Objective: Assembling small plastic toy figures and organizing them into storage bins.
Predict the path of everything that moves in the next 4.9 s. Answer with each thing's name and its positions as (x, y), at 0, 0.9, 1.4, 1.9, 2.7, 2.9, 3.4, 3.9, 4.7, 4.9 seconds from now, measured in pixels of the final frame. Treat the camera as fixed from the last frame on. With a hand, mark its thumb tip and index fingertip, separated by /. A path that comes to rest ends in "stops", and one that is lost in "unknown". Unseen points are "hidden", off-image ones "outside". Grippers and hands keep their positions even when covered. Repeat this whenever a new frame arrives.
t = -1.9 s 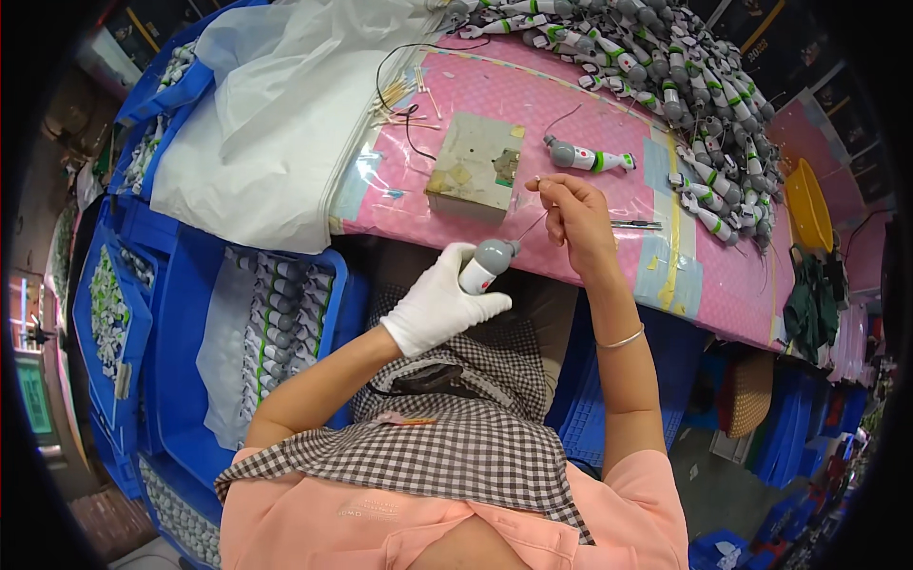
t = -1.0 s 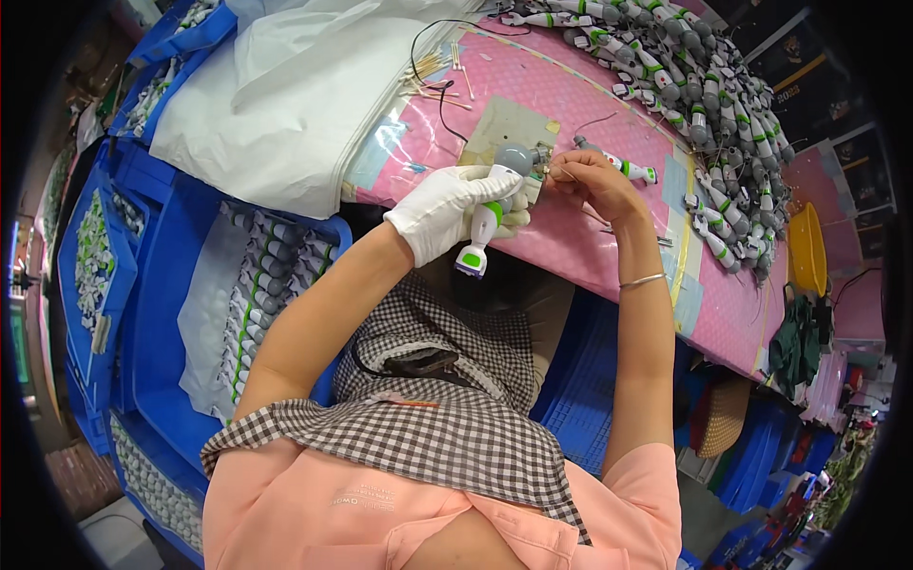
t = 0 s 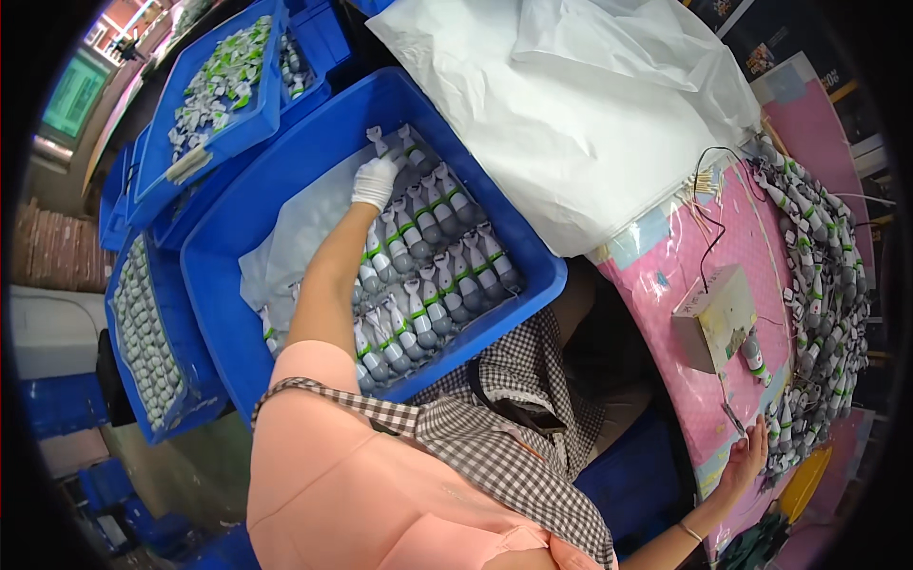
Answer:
white, green and grey toy figure: (753, 356) (773, 328) (743, 330) (721, 329) (674, 364) (655, 375) (663, 340) (677, 333) stops
left hand: (393, 168)/(401, 160) (678, 259)/(677, 265) (777, 295)/(782, 314) (754, 323)/(737, 330) (716, 331)/(709, 367) (700, 382)/(685, 380) (695, 369)/(690, 356) (721, 346)/(707, 349) (721, 348)/(708, 349) (724, 344)/(714, 349)
right hand: (758, 427)/(760, 416) (762, 369)/(761, 358) (704, 394)/(736, 385) (684, 393)/(707, 384) (759, 378)/(760, 361) (754, 368)/(746, 353) (727, 349)/(726, 342) (732, 343)/(724, 350) stops

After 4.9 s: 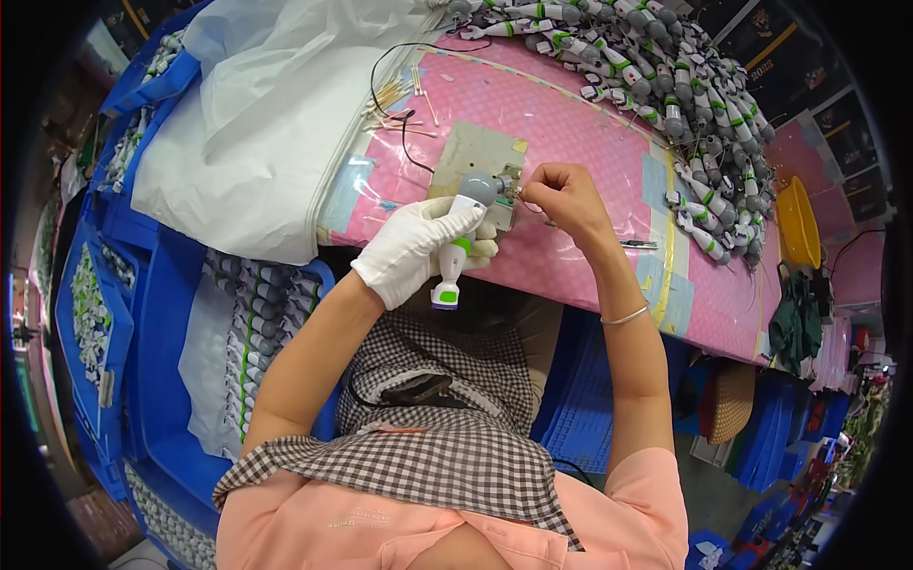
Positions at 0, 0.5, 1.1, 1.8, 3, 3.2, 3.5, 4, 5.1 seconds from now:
white, green and grey toy figure: (461, 235) (464, 233) (199, 270) hidden hidden hidden hidden hidden (221, 295)
white, green and grey toy figure: hidden hidden hidden (686, 218) (484, 188) (460, 211) (462, 288) (457, 261) (226, 296)
left hand: (474, 205)/(489, 215) (479, 205)/(490, 211) (225, 257)/(216, 245) (220, 312)/(216, 297) (446, 141)/(490, 141) (421, 149)/(480, 161) (440, 220)/(499, 246) (486, 259)/(484, 256) (242, 277)/(233, 264)
right hand: (526, 190)/(530, 198) (525, 191)/(529, 204) (628, 176)/(619, 162) (698, 231)/(700, 224) (511, 279)/(519, 234) (509, 267)/(502, 242) (553, 177)/(534, 165) (526, 193)/(520, 200) (616, 167)/(605, 151)

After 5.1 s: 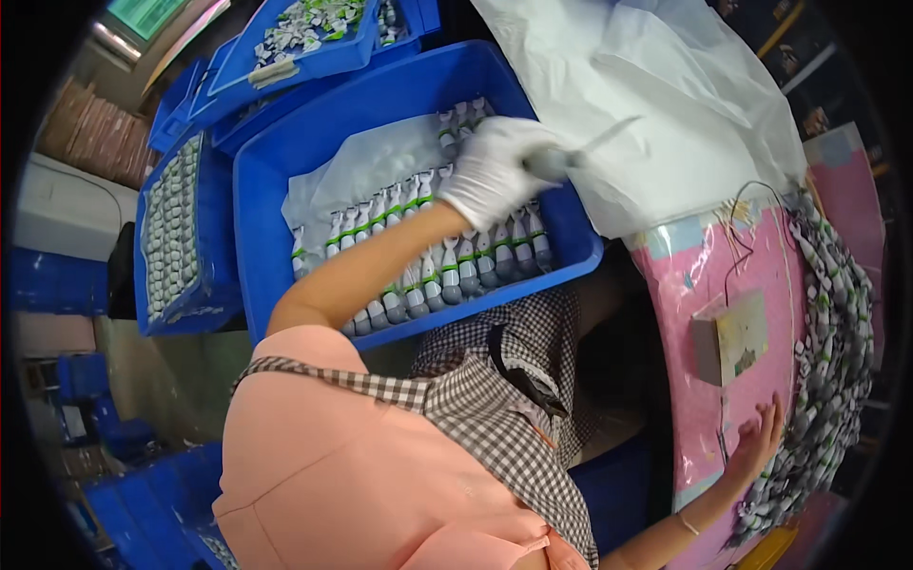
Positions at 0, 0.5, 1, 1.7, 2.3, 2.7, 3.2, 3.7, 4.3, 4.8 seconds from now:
white, green and grey toy figure: (525, 167) (426, 141) (428, 138) (439, 137) (503, 136) (629, 319) (633, 321) (636, 323) (634, 313) (429, 124)
cotton swab: (722, 413) (722, 413) (722, 413) (722, 413) (722, 413) (697, 393) (661, 364) (661, 366) (646, 376) (743, 391)
left hand: (557, 176)/(565, 160) (423, 152)/(433, 146) (442, 151)/(445, 143) (461, 130)/(455, 128) (502, 130)/(517, 125) (638, 306)/(637, 315) (645, 317)/(640, 325) (652, 321)/(645, 329) (651, 316)/(644, 319) (442, 124)/(432, 132)
right hand: (773, 408)/(776, 391) (751, 489)/(754, 480) (734, 495)/(736, 486) (722, 505)/(725, 495) (720, 418)/(727, 418) (696, 397)/(701, 392) (663, 370)/(669, 368) (663, 374)/(668, 373) (652, 385)/(655, 387) (751, 413)/(762, 405)

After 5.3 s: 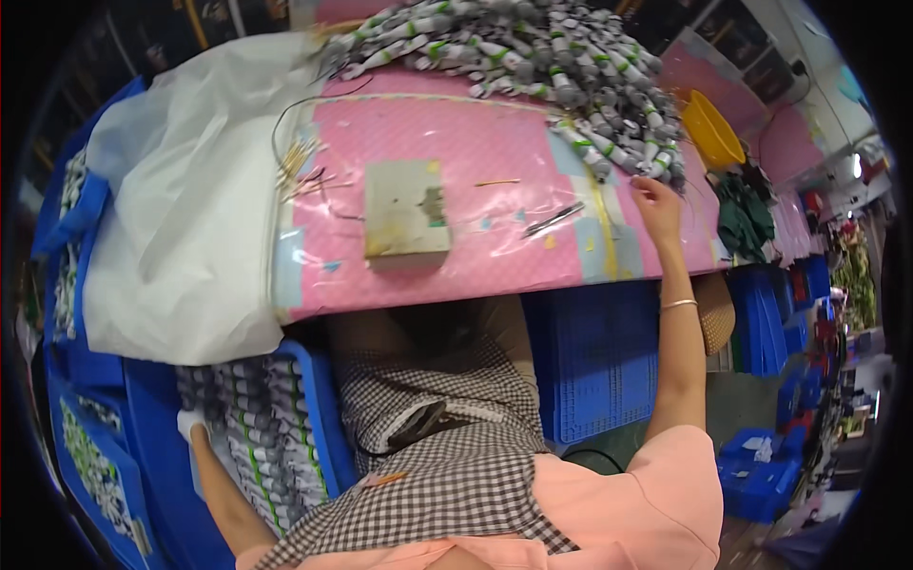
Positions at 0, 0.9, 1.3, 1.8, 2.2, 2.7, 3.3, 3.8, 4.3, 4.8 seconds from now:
white, green and grey toy figure: hidden (400, 206) (385, 235) (429, 343) (419, 319) (412, 275) (352, 354) outside (288, 558) (282, 550)
left hand: (195, 401)/(189, 409) (405, 158)/(414, 139) (316, 185)/(366, 166) (373, 277)/(443, 287) (447, 305)/(430, 295) (420, 243)/(429, 245) (349, 301)/(361, 287) (290, 569)/(281, 558) (310, 564)/(298, 555) (287, 542)/(272, 546)
right hand: (634, 191)/(636, 180) (549, 194)/(472, 173) (424, 306)/(419, 263) (473, 187)/(449, 186) (451, 210)/(442, 211) (447, 205)/(446, 204) (448, 196)/(433, 176) (492, 128)/(479, 117) (501, 133)/(488, 121) (581, 163)/(578, 156)

